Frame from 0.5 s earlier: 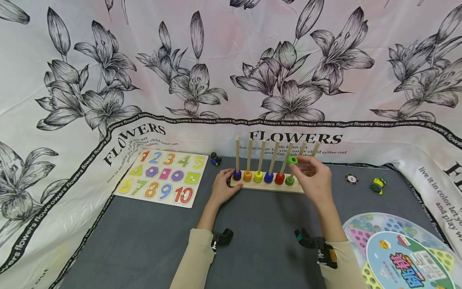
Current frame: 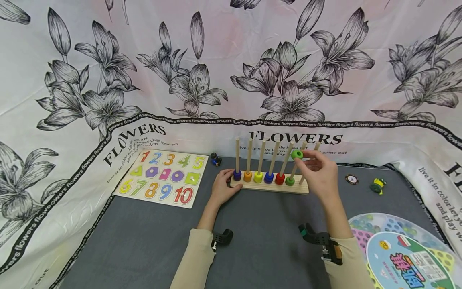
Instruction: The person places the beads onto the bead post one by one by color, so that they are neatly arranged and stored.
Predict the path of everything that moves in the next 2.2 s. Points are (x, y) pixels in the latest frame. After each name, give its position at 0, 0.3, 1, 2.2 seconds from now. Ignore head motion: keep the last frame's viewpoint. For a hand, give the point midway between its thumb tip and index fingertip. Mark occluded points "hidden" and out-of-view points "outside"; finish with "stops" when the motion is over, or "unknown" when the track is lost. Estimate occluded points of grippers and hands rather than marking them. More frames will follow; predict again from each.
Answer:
green wooden bead: (297, 154) (298, 152) (305, 146) (291, 177)
right hand: (301, 155) (303, 153) (309, 147) (311, 140)

